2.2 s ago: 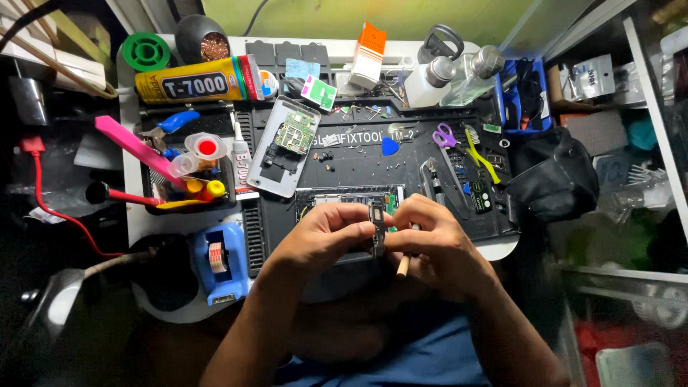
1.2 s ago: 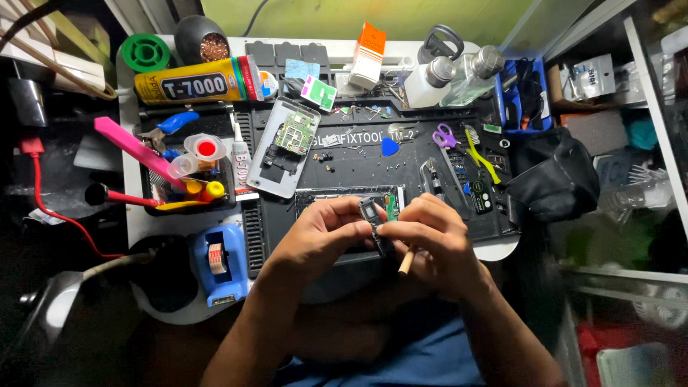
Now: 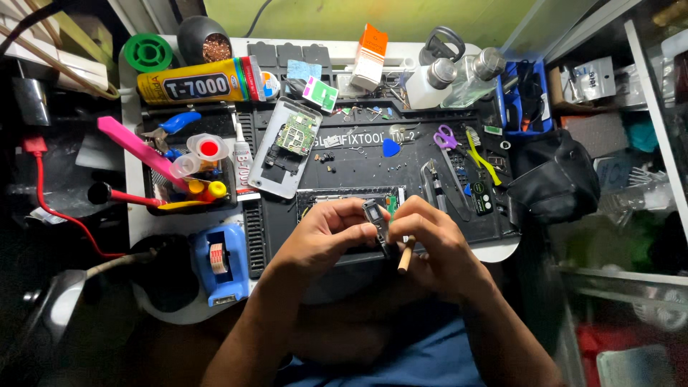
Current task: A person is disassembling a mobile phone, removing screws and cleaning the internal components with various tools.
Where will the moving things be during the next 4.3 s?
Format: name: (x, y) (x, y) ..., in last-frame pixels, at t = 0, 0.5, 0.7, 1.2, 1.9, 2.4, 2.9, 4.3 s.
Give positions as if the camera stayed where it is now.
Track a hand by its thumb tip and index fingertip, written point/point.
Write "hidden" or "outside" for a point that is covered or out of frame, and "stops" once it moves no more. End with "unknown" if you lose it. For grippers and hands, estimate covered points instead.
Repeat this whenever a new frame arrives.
narrow black phone speaker module: (380, 228) (379, 226) (379, 226) (369, 209) (367, 203) (364, 199) (365, 179) (360, 191)
small wooden-handled brush: (406, 254) (406, 251) (406, 251) (446, 218) (442, 198) (420, 193) (418, 154) (408, 167)
left hand: (376, 226)/(384, 214) (374, 228)/(383, 213) (375, 225)/(384, 212) (366, 210)/(380, 195) (380, 235)/(367, 177) (377, 234)/(364, 171) (371, 206)/(364, 151) (370, 217)/(359, 168)
right hand: (400, 243)/(378, 240) (398, 240)/(379, 236) (396, 239)/(383, 236) (410, 210)/(411, 210) (433, 198)/(424, 197) (407, 194)/(401, 197) (407, 155)/(403, 159) (398, 170)/(395, 175)

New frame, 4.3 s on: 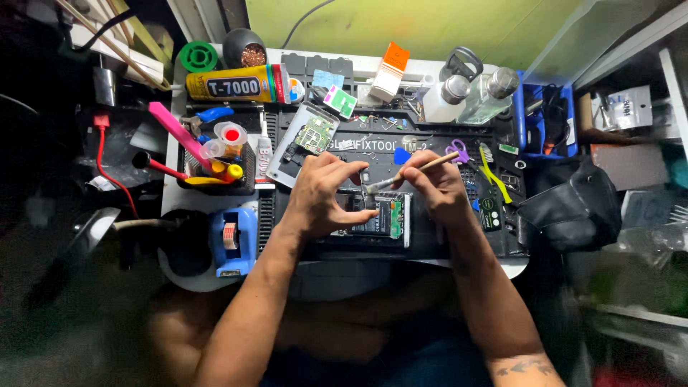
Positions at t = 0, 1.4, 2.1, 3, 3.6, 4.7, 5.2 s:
small wooden-handled brush: (413, 171) (412, 169) (412, 172) (416, 170) (408, 176) (413, 167) (442, 156)
right hand: (403, 172)/(400, 177) (403, 167)/(398, 170) (404, 172)/(399, 174) (408, 168)/(403, 171) (398, 178)/(395, 181) (402, 166)/(400, 167) (444, 147)/(438, 153)

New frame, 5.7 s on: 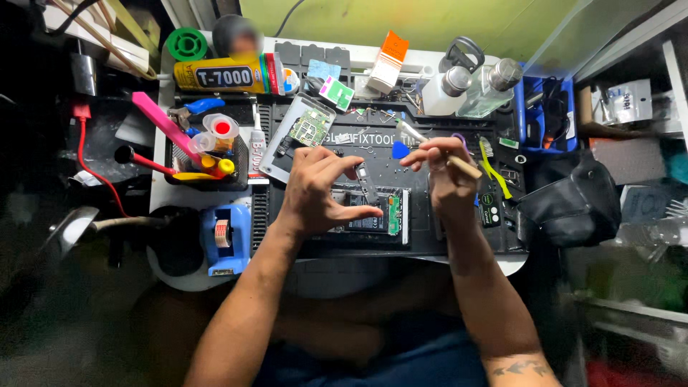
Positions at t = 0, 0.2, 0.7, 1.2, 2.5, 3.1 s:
narrow black phone speaker module: (365, 185) (366, 185) (370, 181) (374, 174) (300, 158) hidden
small wooden-handled brush: (440, 151) (413, 166) (402, 175) (405, 177) (451, 154) (451, 152)
left hand: (380, 214)/(361, 164) (383, 210)/(360, 164) (376, 194)/(362, 160) (388, 193)/(368, 155) (297, 173)/(293, 122) (286, 184)/(307, 136)
right hand: (434, 149)/(422, 148) (375, 187)/(389, 171) (367, 202)/(382, 178) (375, 187)/(384, 179) (423, 153)/(434, 146) (423, 151)/(433, 145)

